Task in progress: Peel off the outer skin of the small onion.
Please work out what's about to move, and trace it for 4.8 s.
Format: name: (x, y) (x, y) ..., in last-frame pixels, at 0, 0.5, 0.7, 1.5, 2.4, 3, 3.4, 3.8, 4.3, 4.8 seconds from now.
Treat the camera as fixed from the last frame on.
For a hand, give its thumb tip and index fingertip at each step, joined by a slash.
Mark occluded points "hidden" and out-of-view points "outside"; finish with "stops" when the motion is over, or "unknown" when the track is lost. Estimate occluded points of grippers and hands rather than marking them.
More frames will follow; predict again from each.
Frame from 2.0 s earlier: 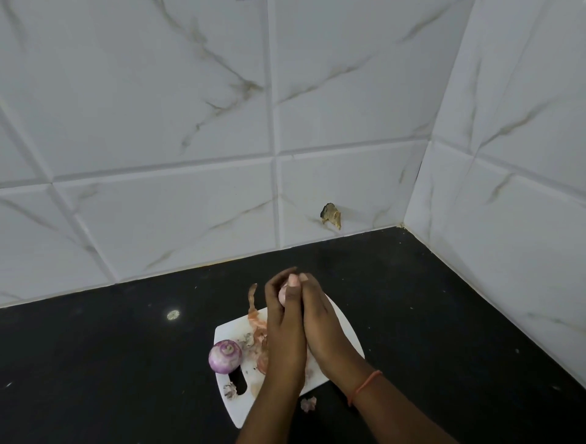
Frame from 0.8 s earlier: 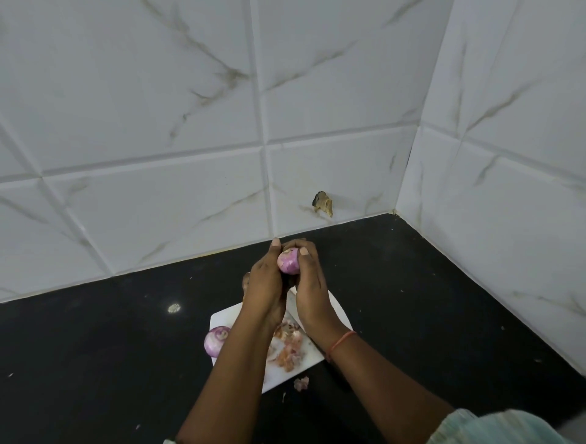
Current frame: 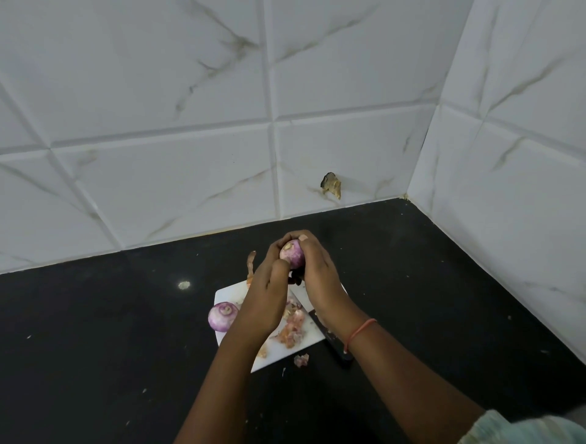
small red onion: (293, 254) (294, 244) (287, 238) (295, 213) (308, 237) (306, 237) (304, 239) (301, 243) (305, 243) (308, 249)
left hand: (285, 252)/(306, 238) (287, 240)/(309, 243) (281, 240)/(307, 246) (286, 217)/(282, 210) (290, 233)/(293, 221) (296, 247)/(293, 228) (294, 248)/(292, 231) (286, 241)/(286, 230) (292, 246)/(290, 234) (270, 241)/(272, 237)
right hand: (302, 242)/(283, 248) (301, 229)/(284, 236) (291, 219)/(277, 232) (303, 202)/(292, 204) (319, 218)/(298, 237) (316, 219)/(293, 238) (314, 222)/(290, 239) (311, 223)/(288, 242) (314, 224)/(289, 244) (313, 233)/(293, 250)

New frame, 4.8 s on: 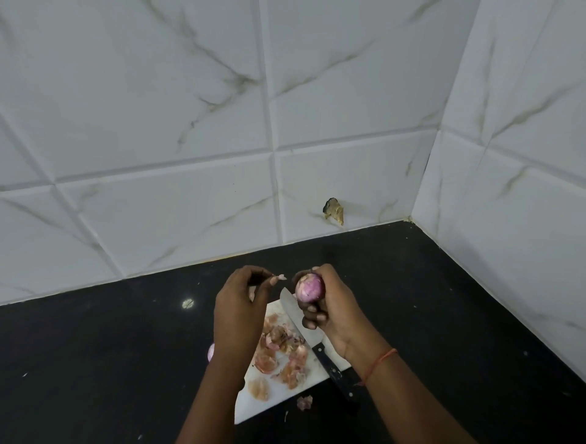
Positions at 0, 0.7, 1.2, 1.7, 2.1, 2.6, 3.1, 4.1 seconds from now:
small red onion: (309, 287) (305, 278) (316, 280) (304, 279) (299, 278) (301, 283) stops
left hand: (270, 278)/(272, 275) (292, 281)/(289, 276) (279, 279)/(288, 261) (302, 282)/(300, 266) (296, 279)/(290, 278) (281, 282)/(288, 279) (292, 284)/(291, 284) (282, 281)/(283, 277)
right hand: (314, 270)/(294, 289) (306, 261)/(291, 267) (324, 261)/(302, 284) (323, 251)/(277, 280) (306, 258)/(292, 274) (306, 260)/(293, 281) (308, 261)/(294, 281) (312, 262)/(297, 284)

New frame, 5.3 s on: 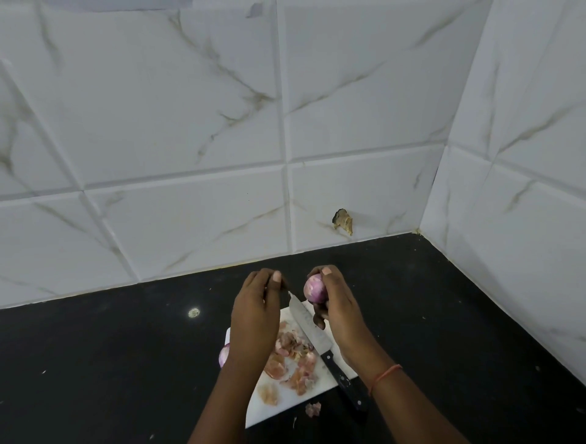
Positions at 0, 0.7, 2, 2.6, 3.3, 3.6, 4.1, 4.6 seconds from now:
small red onion: (317, 289) (313, 290) (308, 293) (303, 295) (286, 295) (284, 289) (284, 278) (282, 276)
left hand: (274, 275)/(287, 280) (297, 287)/(303, 276) (298, 287)/(299, 281) (270, 284)/(290, 294) (295, 303)/(283, 282) (295, 300)/(281, 277) (294, 288)/(281, 266) (293, 288)/(278, 264)
right hand: (322, 273)/(309, 286) (317, 273)/(302, 286) (314, 275)/(300, 287) (311, 292)/(306, 279) (301, 296)/(298, 289) (295, 292)/(296, 284) (303, 275)/(300, 272) (326, 276)/(313, 281)

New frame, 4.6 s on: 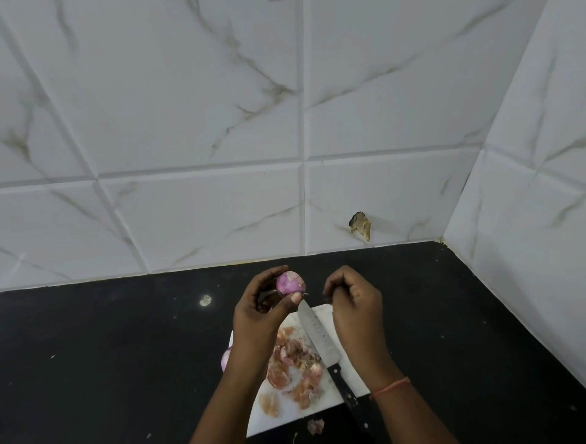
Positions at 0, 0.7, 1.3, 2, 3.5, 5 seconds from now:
small red onion: (290, 286) (288, 284) (293, 288) (283, 292) (291, 293) (291, 300)
left hand: (301, 300)/(288, 271) (302, 301)/(285, 271) (302, 305)/(288, 272) (298, 307)/(279, 279) (299, 314)/(284, 282) (301, 319)/(285, 287)
right hand: (339, 288)/(324, 294) (304, 286)/(303, 280) (339, 281)/(326, 289) (300, 297)/(301, 292) (311, 290)/(310, 286) (306, 298)/(306, 293)

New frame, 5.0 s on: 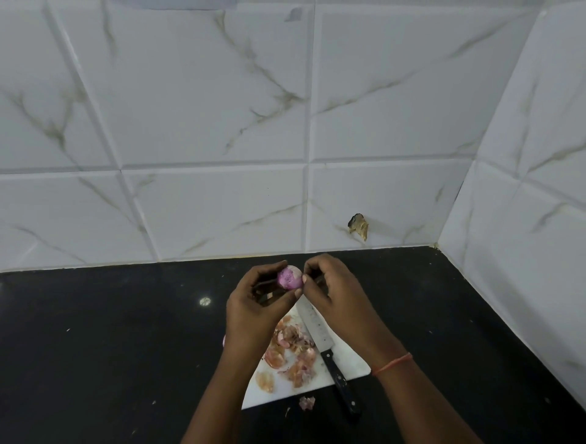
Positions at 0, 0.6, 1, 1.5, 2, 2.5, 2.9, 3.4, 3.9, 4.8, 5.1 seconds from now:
small red onion: (290, 278) (276, 284) (282, 283) (279, 274) (272, 279) (262, 271) (258, 272) (259, 277) (258, 278) (263, 280) (259, 275)
left hand: (298, 296)/(285, 267) (288, 302)/(278, 269) (291, 300)/(284, 266) (288, 291)/(278, 259) (279, 299)/(268, 266) (268, 291)/(262, 259) (262, 287)/(259, 255) (252, 280)/(267, 263) (251, 280)/(268, 261) (260, 283)/(268, 261) (248, 276)/(262, 260)
right hand: (303, 278)/(304, 273) (289, 292)/(290, 281) (296, 283)/(297, 281) (290, 279)/(289, 271) (300, 274)/(302, 274) (265, 276)/(269, 267) (265, 272)/(265, 258) (264, 278)/(264, 269) (265, 280)/(266, 269) (279, 278)/(274, 274) (276, 289)/(273, 288)

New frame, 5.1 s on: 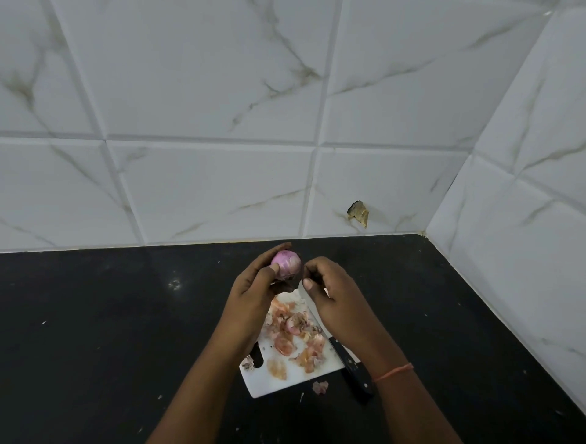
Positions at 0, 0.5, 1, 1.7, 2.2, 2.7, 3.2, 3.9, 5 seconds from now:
left hand: (274, 266)/(289, 248) (275, 269)/(290, 247) (271, 262)/(288, 246) (269, 257)/(285, 264) (275, 263)/(291, 256) (275, 262)/(294, 259) (279, 266)/(292, 259) (297, 292)/(281, 259) (297, 287)/(275, 259)
right hand: (304, 278)/(301, 278) (301, 266)/(300, 260) (300, 272)/(294, 268) (307, 274)/(303, 274) (294, 276)/(290, 254) (294, 275)/(296, 268) (299, 270)/(296, 263) (302, 267)/(302, 271) (298, 271)/(297, 267)

